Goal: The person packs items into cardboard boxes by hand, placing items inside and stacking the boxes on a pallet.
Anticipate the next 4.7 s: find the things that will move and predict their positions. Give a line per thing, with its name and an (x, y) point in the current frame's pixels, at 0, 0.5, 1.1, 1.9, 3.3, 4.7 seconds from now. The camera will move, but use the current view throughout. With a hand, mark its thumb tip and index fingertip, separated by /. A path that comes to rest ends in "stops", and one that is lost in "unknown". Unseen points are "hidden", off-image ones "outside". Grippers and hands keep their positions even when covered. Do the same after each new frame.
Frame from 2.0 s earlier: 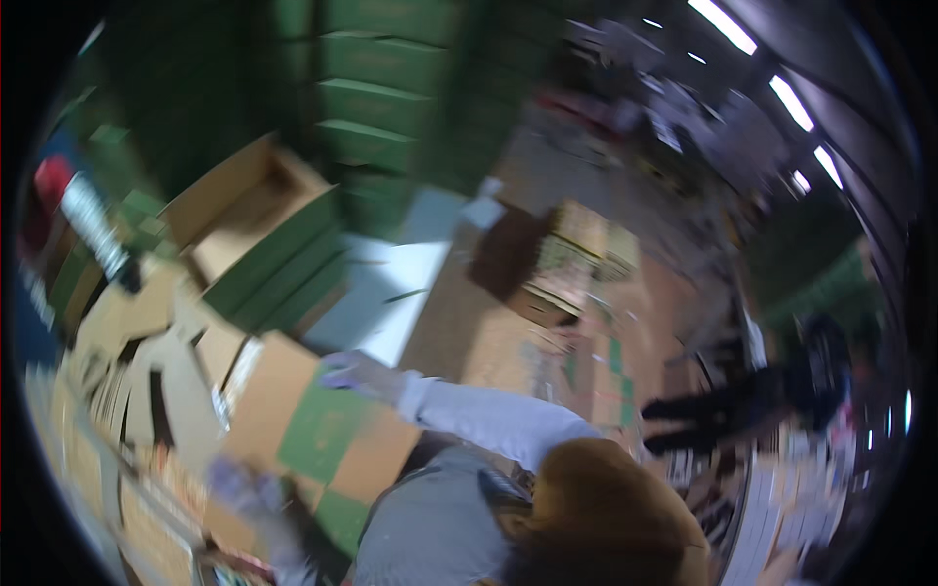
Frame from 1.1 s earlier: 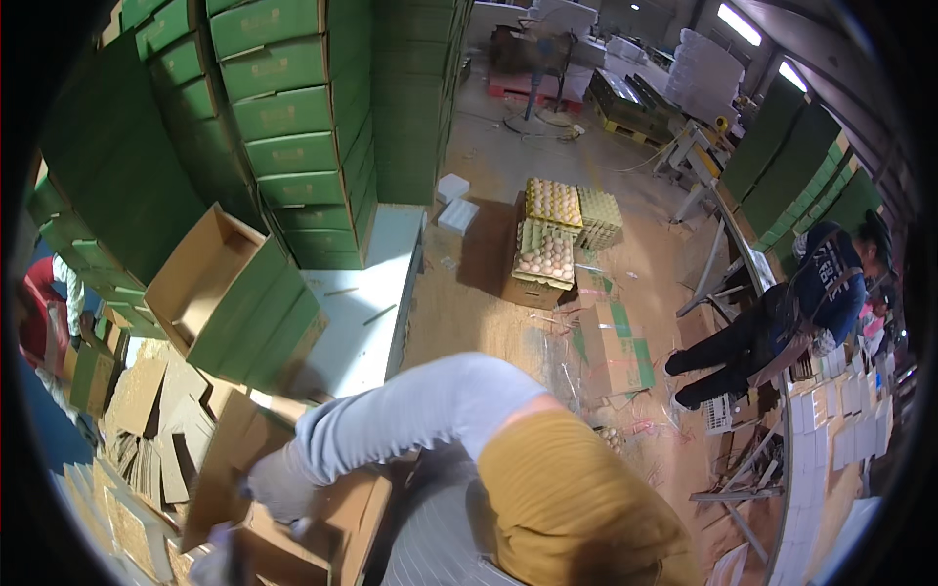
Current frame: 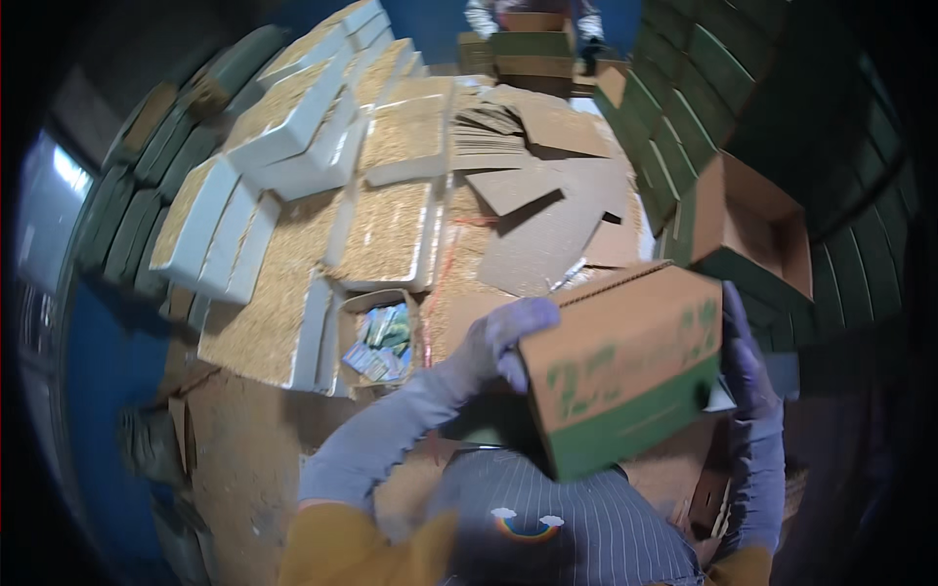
green and brown cardboard box: (616, 369) (606, 380) (611, 375) (592, 388) (591, 379) (823, 423)
white foam tray of husks: (267, 325) (252, 338) (275, 365) (614, 379) hidden hidden
cardboard sheet: (513, 190) (513, 190) (513, 190) (513, 190) (581, 391) (803, 434)
small colorful packet: hidden hidden hidden hidden (516, 318) (813, 427)
left hand: (543, 370)/(550, 311) (248, 369)/(235, 380) (257, 408)/(260, 390) (533, 391)/(503, 339) (493, 360)/(502, 339) (695, 241)/(673, 220)
right hand: (739, 336)/(716, 286) (692, 317)/(678, 317) (691, 313)/(678, 306) (674, 311)/(659, 316) (639, 430)/(637, 426) (817, 486)/(811, 464)

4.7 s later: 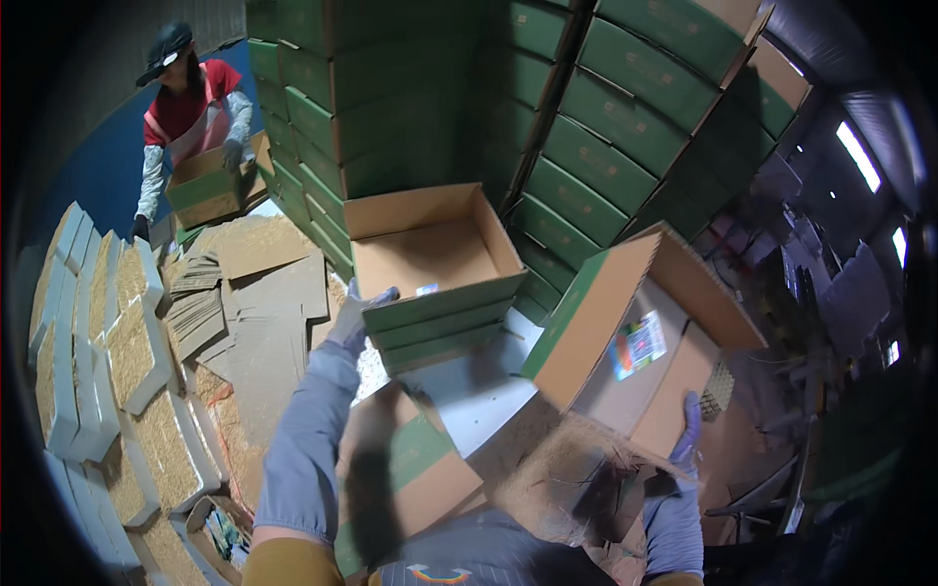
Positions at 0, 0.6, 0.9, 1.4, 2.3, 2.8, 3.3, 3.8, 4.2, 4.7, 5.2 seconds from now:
green and brown cardboard box: (642, 340) (436, 243) (442, 223) stops
green and brown cardboard box: (403, 476) (403, 476) (403, 476) (399, 440) (417, 454) (407, 457) (381, 433) (412, 445) (402, 445) (389, 467) (395, 478)
white foam tray of husks: (183, 562) (183, 562) (183, 562) (183, 562) (183, 562) (183, 562) (183, 562) (194, 560) (191, 572) (212, 520) (349, 496)
cardboard sheet: (630, 359) (413, 247) (445, 225) hidden hidden hidden hidden hidden hidden hidden hidden
small colorful packet: (638, 344) (409, 265) (424, 242) stops
left hand: (386, 289)/(366, 277) (373, 285)/(385, 284) (343, 365)/(327, 338) (316, 471)/(268, 437) (362, 504)/(377, 470) (294, 459)/(281, 423) (295, 494)/(271, 464) outside outside outside/(199, 573) (320, 542)/(263, 509)
right hand: (690, 386)/(665, 372) (511, 249)/(491, 254) (541, 292)/(526, 290) (473, 388)/(464, 373) (416, 510)/(408, 504) (497, 494)/(433, 463) (390, 391)/(369, 359) (399, 370)/(393, 384) (395, 365)/(388, 380) (384, 375)/(379, 379) (391, 375)/(388, 382)

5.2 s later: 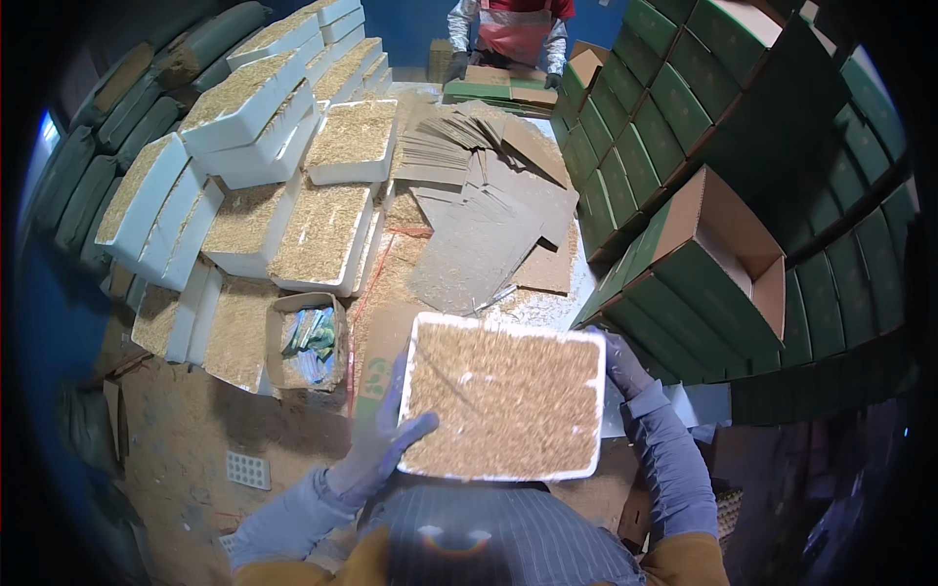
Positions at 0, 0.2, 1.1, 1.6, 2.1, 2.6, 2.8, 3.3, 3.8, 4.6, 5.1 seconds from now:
green and brown cardboard box: (506, 410) (500, 405) (493, 415) (493, 415) (484, 409) (480, 408) (475, 403) (753, 465) (770, 287) (744, 228) (744, 228)
green and brown cardboard box: (381, 366) (381, 366) (381, 366) (381, 366) (381, 366) (381, 366) (381, 366) (381, 366) (381, 366) (381, 366) (486, 401)
white foam tray of husks: (501, 398) (497, 406) (479, 408) (479, 408) hidden hidden hidden hidden hidden hidden hidden
cardboard sheet: (462, 264) (462, 264) (442, 234) (496, 375) (492, 416) (483, 413) (473, 408) (741, 482) (771, 290) hidden hidden
small colorful packet: hidden hidden hidden (303, 312) (437, 387) hidden hidden hidden (741, 262) hidden hidden
left hand: (438, 418)/(402, 352) (451, 433)/(415, 371) (294, 355)/(281, 345) (313, 346)/(305, 335) (432, 414)/(447, 381) (453, 411)/(427, 380) (433, 409)/(405, 378) (637, 211)/(624, 226) (647, 248)/(644, 225) (604, 217)/(608, 216) (509, 416)/(510, 372)
right hand: (588, 332)/(575, 335) (563, 324)/(553, 331) (538, 233)/(532, 223) (559, 443)/(547, 436) (539, 442)/(533, 423) (522, 411)/(536, 381) (535, 415)/(556, 381) (741, 525)/(735, 503) (799, 347)/(787, 336) (759, 316)/(747, 304) (601, 392)/(603, 379)

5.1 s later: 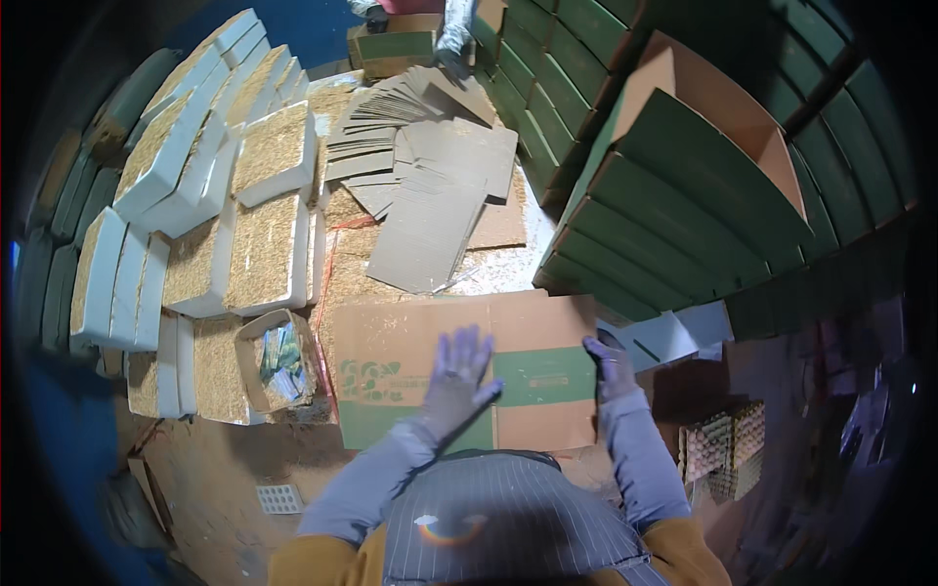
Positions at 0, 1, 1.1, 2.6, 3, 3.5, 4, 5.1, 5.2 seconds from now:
green and brown cardboard box: (466, 372) (470, 390) (462, 378) (506, 385) (501, 381) (510, 386) (510, 417) (492, 373) (492, 373)
white foam tray of husks: (267, 253) (267, 253) (267, 253) (280, 251) (260, 236) (336, 254) (494, 329) (491, 374) (491, 374)
cardboard sheet: (425, 234) (425, 234) (425, 234) (425, 234) (425, 234) (425, 234) (425, 234) (443, 221) (415, 198)
left hand: (494, 382)/(484, 337) (450, 346)/(483, 321) (435, 313)/(443, 274) (255, 280)/(242, 313) (259, 220)/(223, 266) (280, 298)/(282, 276) (417, 364)/(398, 301) (272, 367)/(257, 354) (274, 373)/(263, 363)
right hand: (588, 337)/(589, 323) (518, 403)/(501, 387) (567, 402)/(541, 376) (593, 323)/(585, 307) (586, 317)/(578, 302) (591, 323)/(587, 310) (575, 260)/(560, 266) (455, 183)/(452, 173) (462, 178)/(453, 169)

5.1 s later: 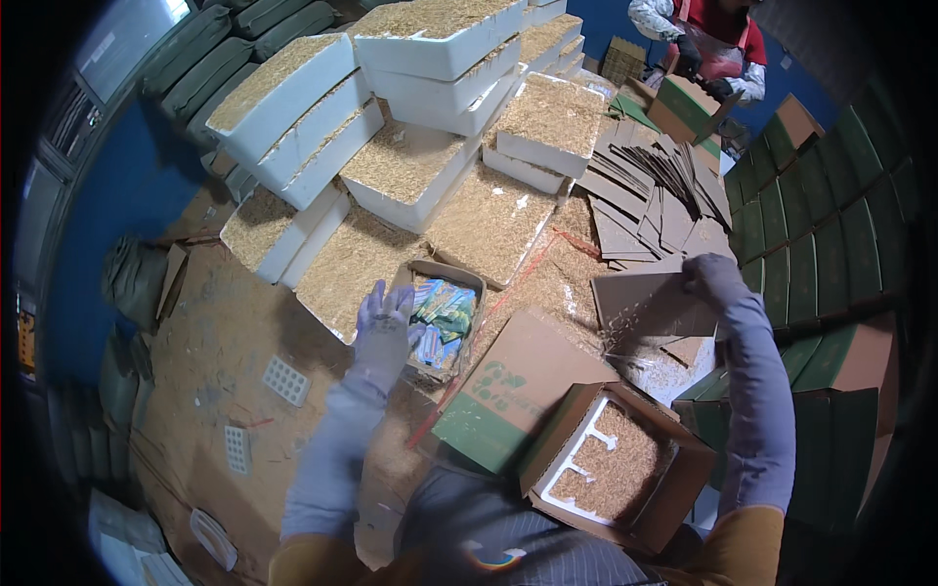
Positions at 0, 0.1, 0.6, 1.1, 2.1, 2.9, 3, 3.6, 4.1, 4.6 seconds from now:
green and brown cardboard box: (616, 469) (616, 469) (616, 469) (616, 469) outside (892, 391) stops
green and brown cardboard box: (513, 393) (513, 393) (513, 393) (513, 393) (513, 393) (513, 393) (513, 393) (641, 436) (621, 459) (620, 447)
cardboard sheet: (652, 303) (662, 279) (632, 444) (625, 475) outside hidden hidden hidden hidden hidden
small colorful packet: hidden hidden (488, 334) (597, 473) outside hidden hidden hidden hidden hidden
left hand: (416, 319)/(409, 295) (406, 317)/(400, 300) (534, 370)/(522, 366) (571, 474)/(572, 451) (821, 351)/(836, 316) (774, 349)/(799, 323) (655, 395)/(681, 364) (607, 391)/(619, 351) (608, 422)/(604, 386) (633, 402)/(665, 357)
right hand: (686, 283)/(688, 271) (712, 299)/(709, 285) (645, 511)/(641, 497) (691, 500)/(707, 482) outside (850, 478)/(847, 459) (762, 507)/(764, 492) (721, 479)/(729, 463) (697, 510)/(697, 502) (636, 536)/(648, 497)

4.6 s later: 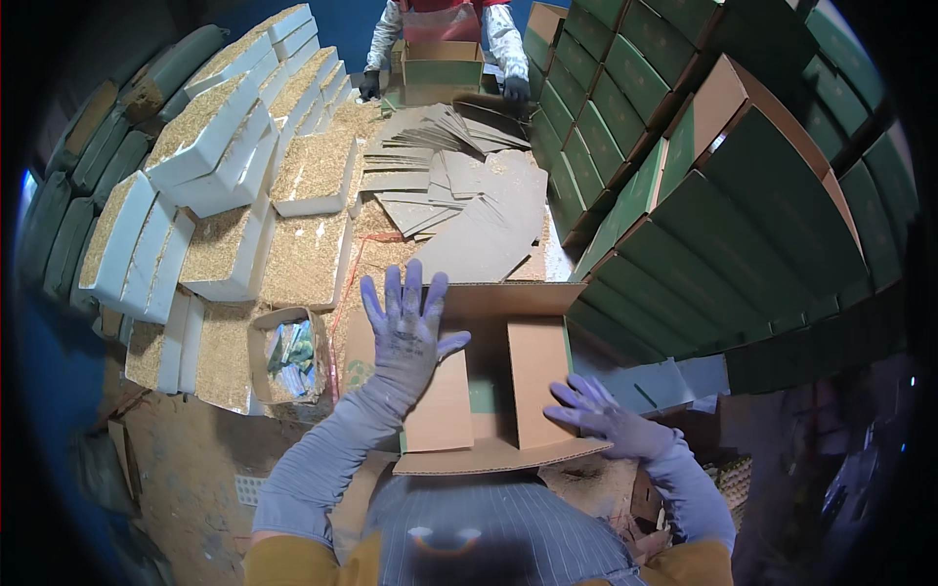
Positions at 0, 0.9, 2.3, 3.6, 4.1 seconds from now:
green and brown cardboard box: (487, 381) (520, 383) (501, 435) (478, 393) (478, 393)
white foam tray of husks: (305, 261) (305, 261) (473, 344) (448, 390) hidden
cardboard sheet: (476, 246) (476, 246) (476, 246) (478, 240) (476, 395)
small colorful packet: hidden hidden hidden (276, 357) (411, 369)
left hand: (468, 336)/(453, 281) (335, 290)/(326, 264) (388, 363)/(405, 336) (274, 364)/(269, 370) (411, 396)/(410, 388)
right hand: (570, 453)/(545, 411) (603, 327)/(587, 335) (554, 301)/(537, 294) (552, 257)/(550, 241) (511, 440)/(508, 434)

